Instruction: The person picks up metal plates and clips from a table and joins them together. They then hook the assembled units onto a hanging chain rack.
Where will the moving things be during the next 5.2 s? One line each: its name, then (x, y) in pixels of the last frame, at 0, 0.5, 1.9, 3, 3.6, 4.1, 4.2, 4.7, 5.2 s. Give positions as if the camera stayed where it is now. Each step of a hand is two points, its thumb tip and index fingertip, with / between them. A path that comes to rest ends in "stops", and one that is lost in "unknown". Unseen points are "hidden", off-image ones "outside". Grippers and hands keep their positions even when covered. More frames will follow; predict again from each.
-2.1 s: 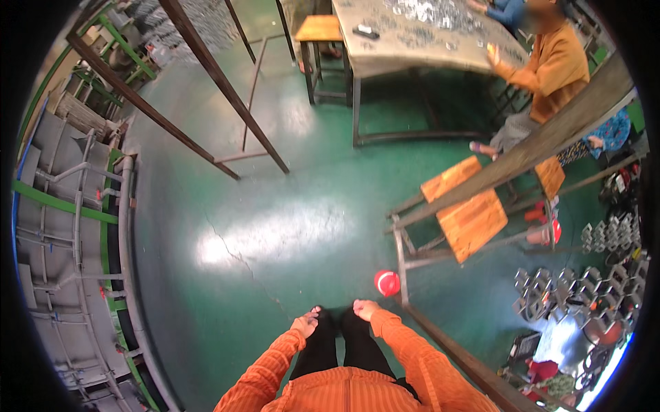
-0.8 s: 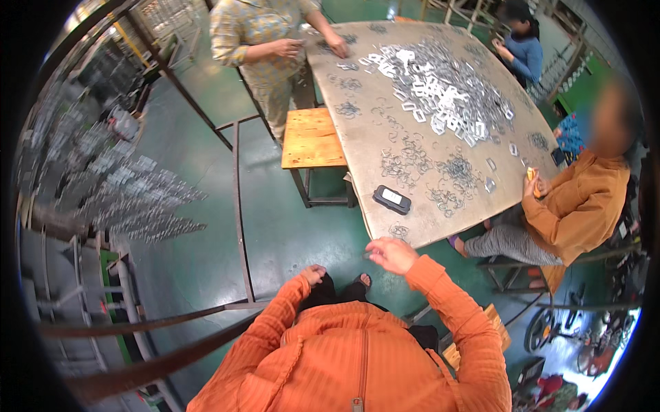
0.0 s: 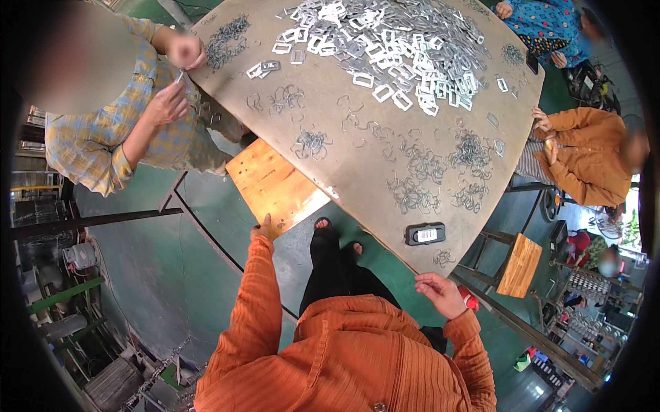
wooden-top stool: (275, 187) (280, 217) hidden hidden hidden hidden hidden hidden hidden
curved wire clip: hidden hidden hidden hidden (351, 132) (353, 136) (371, 132) (390, 142) (407, 152)
left hand: (266, 216)/(263, 223) (264, 252)/(262, 260) (393, 123)/(407, 82) (265, 102)/(274, 90) (284, 123)/(292, 118) (307, 110)/(314, 102) (330, 105)/(335, 89) (377, 77)/(388, 73) (406, 105)/(409, 100)
right hand: (422, 286)/(418, 279) (433, 297)/(428, 290) (388, 170)/(407, 149) (382, 173)/(385, 165) (368, 137)/(366, 126) (364, 131)/(366, 129) (373, 129)/(377, 131) (351, 128)/(348, 129) (410, 156)/(408, 152)

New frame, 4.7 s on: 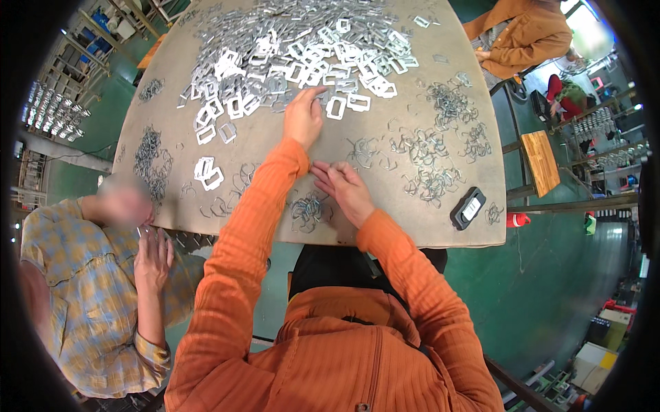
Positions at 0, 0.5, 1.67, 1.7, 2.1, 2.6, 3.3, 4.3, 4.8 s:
rectangular metal plate: (358, 102) hidden (418, 194) (422, 194) (412, 198) (402, 191) hidden (373, 146) (348, 137)
rectangular metal plate: (336, 107) (336, 107) (336, 107) (336, 107) (349, 117) (369, 132) hidden (323, 149) (293, 140)
curved wire clip: (378, 153) (400, 150) (415, 178) (418, 178) hidden hidden hidden hidden hidden
left hand: (318, 100)/(325, 87) (360, 105)/(359, 98) (397, 183)/(398, 178) (396, 180)/(396, 176) (337, 110)/(326, 98) (374, 136)/(373, 121) (348, 88)/(359, 91) (339, 160)/(322, 137) (300, 153)/(280, 133)
right hand: (332, 168)/(329, 171) (405, 152)/(400, 149) (418, 180)/(421, 178) (422, 181)/(424, 180) (413, 187)/(416, 186) (395, 179)/(397, 173) (388, 111)/(399, 109) (387, 114)/(388, 117) (358, 107)/(353, 109)

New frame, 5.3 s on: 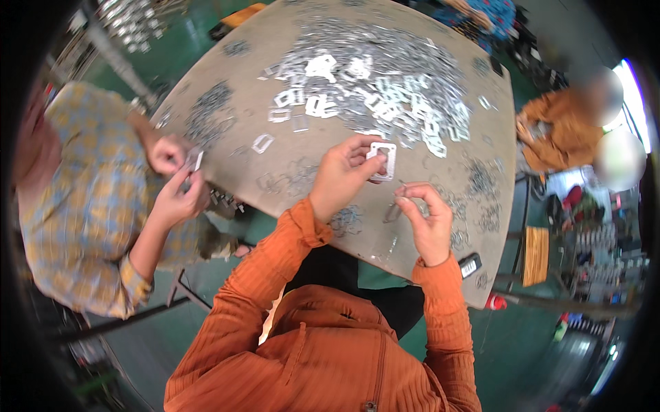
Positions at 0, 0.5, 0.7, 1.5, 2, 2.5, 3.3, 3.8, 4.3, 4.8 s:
rectangular metal plate: (393, 211) (409, 223) (399, 219) (394, 211) (346, 162) (344, 171) (376, 187) (402, 202) (424, 210) (430, 206)
rectangular metal plate: (382, 162) (421, 188) (408, 185) (405, 188) (349, 146) (336, 153) (369, 171) (408, 192) (434, 200) (448, 202)
curved wire clip: (399, 193) (415, 208) (403, 206) (398, 200) hidden hidden hidden hidden hidden hidden
curved wire clip: hidden hidden hidden hidden hidden hidden (421, 169) (432, 194) (438, 195) (457, 200)
left hand: (381, 160)/(384, 142) (416, 185)/(422, 171) (404, 185)/(407, 171) (401, 189)/(404, 177) (345, 144)/(345, 132) (331, 150)/(331, 139) (359, 166)/(366, 156) (391, 192)/(393, 186) (417, 202)/(417, 197) (384, 147)/(387, 141)
right hand: (401, 200)/(405, 198) (414, 214)/(420, 214) (404, 211)/(408, 210) (398, 206)/(402, 205) (433, 200)/(439, 187) (443, 212)/(443, 207) (426, 177)/(426, 173) (436, 199)/(437, 197) (436, 203)/(437, 203) (449, 206)/(455, 208)

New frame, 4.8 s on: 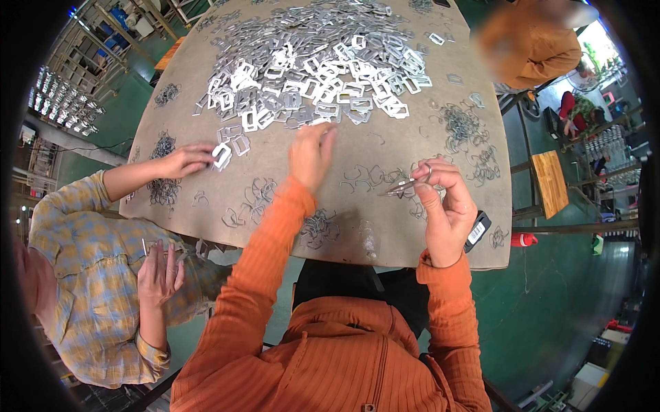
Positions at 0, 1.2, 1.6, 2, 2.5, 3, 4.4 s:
rectangular metal plate: (390, 193) (377, 187) (300, 135) (307, 162) (367, 190) (375, 184) hidden
rectangular metal plate: (403, 186) (383, 165) (302, 118) (301, 137) (368, 166) (395, 164) hidden
rectangular metal plate: hidden (385, 128) (293, 85) (285, 99) (366, 131) (422, 154) (429, 287)
curved wire clip: hidden (379, 179) (342, 165) (304, 152) (367, 180) hidden hidden
curved wire clip: (423, 173) (386, 147) (304, 104) (300, 120) (375, 150) hidden hidden
curved wire clip: hidden hidden hidden (362, 173) (378, 118) (439, 137) (430, 291)
left hand: (330, 135)/(331, 126) (372, 130)/(368, 116) (280, 88)/(280, 78) (271, 100)/(274, 90) (356, 132)/(354, 121) (334, 107)/(337, 96) (414, 274)/(417, 266)
right hand: (415, 184)/(423, 184) (404, 156)/(412, 149) (370, 161)/(370, 161) (368, 172)/(367, 170) (395, 106)/(399, 99) (444, 144)/(465, 141) (429, 296)/(439, 303)

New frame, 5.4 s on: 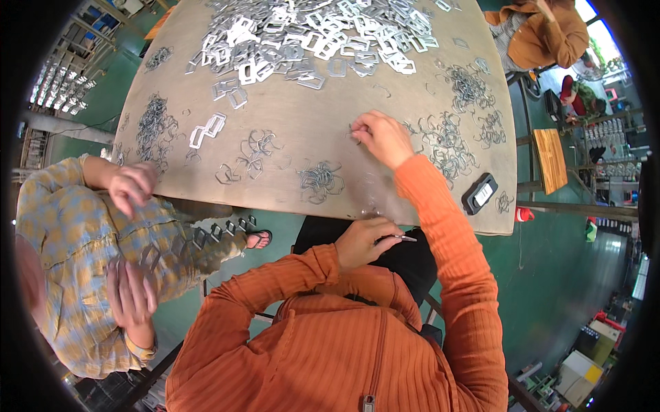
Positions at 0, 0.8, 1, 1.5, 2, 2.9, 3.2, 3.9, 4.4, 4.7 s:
rectangular metal plate: (404, 238) (410, 230) (412, 234) (420, 241) (413, 245) hidden hidden hidden hidden hidden
rectangular metal plate: hidden hidden hidden hidden hidden (425, 238) (414, 239) (405, 241) stops
curved wire clip: (352, 132) (420, 233) (422, 234) (433, 249) (421, 253) hidden hidden hidden hidden hidden
left hand: (395, 241)/(398, 234) (396, 235)/(398, 228) (399, 237)/(402, 230) (349, 126)/(350, 115) (310, 80)/(313, 74) (414, 241)/(424, 230) (406, 242)/(415, 234) (397, 245)/(407, 237) (397, 244)/(406, 235) (397, 242)/(401, 234)
right hand: (357, 134)/(359, 130) (427, 234)/(432, 227) (428, 234)/(435, 232) (433, 253)/(442, 259) (424, 256)/(431, 263) (422, 250)/(428, 251) (437, 181)/(439, 175) (397, 142)/(396, 137) (393, 154)/(395, 151) (429, 190)/(433, 186)

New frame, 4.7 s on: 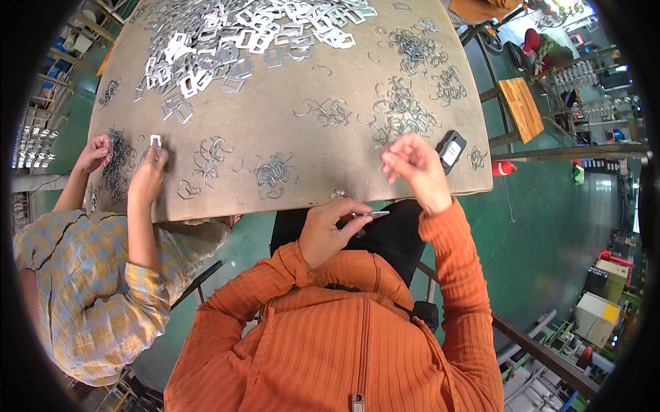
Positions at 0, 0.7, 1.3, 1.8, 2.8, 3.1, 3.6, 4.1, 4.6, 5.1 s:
rectangular metal plate: (373, 214) (387, 217) (383, 224) (385, 224) hidden hidden hidden hidden hidden (369, 225)
rectangular metal plate: hidden hidden (231, 81) (375, 194) (367, 191) (357, 195) (362, 209) (372, 218) (379, 222) (380, 231)
curved wire clip: (384, 152) (383, 222) (396, 229) (390, 230) hidden hidden hidden hidden hidden hidden
curved wire clip: hidden hidden hidden hidden hidden hidden (341, 105) (384, 212) (388, 215) (394, 235)
left hand: (365, 219)/(366, 211) (372, 232)/(374, 221) (232, 84)/(221, 81) (368, 183)/(372, 189) (360, 201)/(358, 194) (352, 199)/(351, 194) (361, 214)/(362, 204) (363, 225)/(369, 213) (371, 233)/(382, 213) (281, 67)/(269, 57)
right hand: (386, 159)/(390, 154) (394, 225)/(409, 234) (395, 234)/(408, 243) (390, 232)/(405, 241) (377, 188)/(380, 167) (368, 153)/(364, 142) (344, 107)/(348, 106) (386, 215)/(394, 208) (391, 220)/(403, 223) (392, 240)/(406, 248)

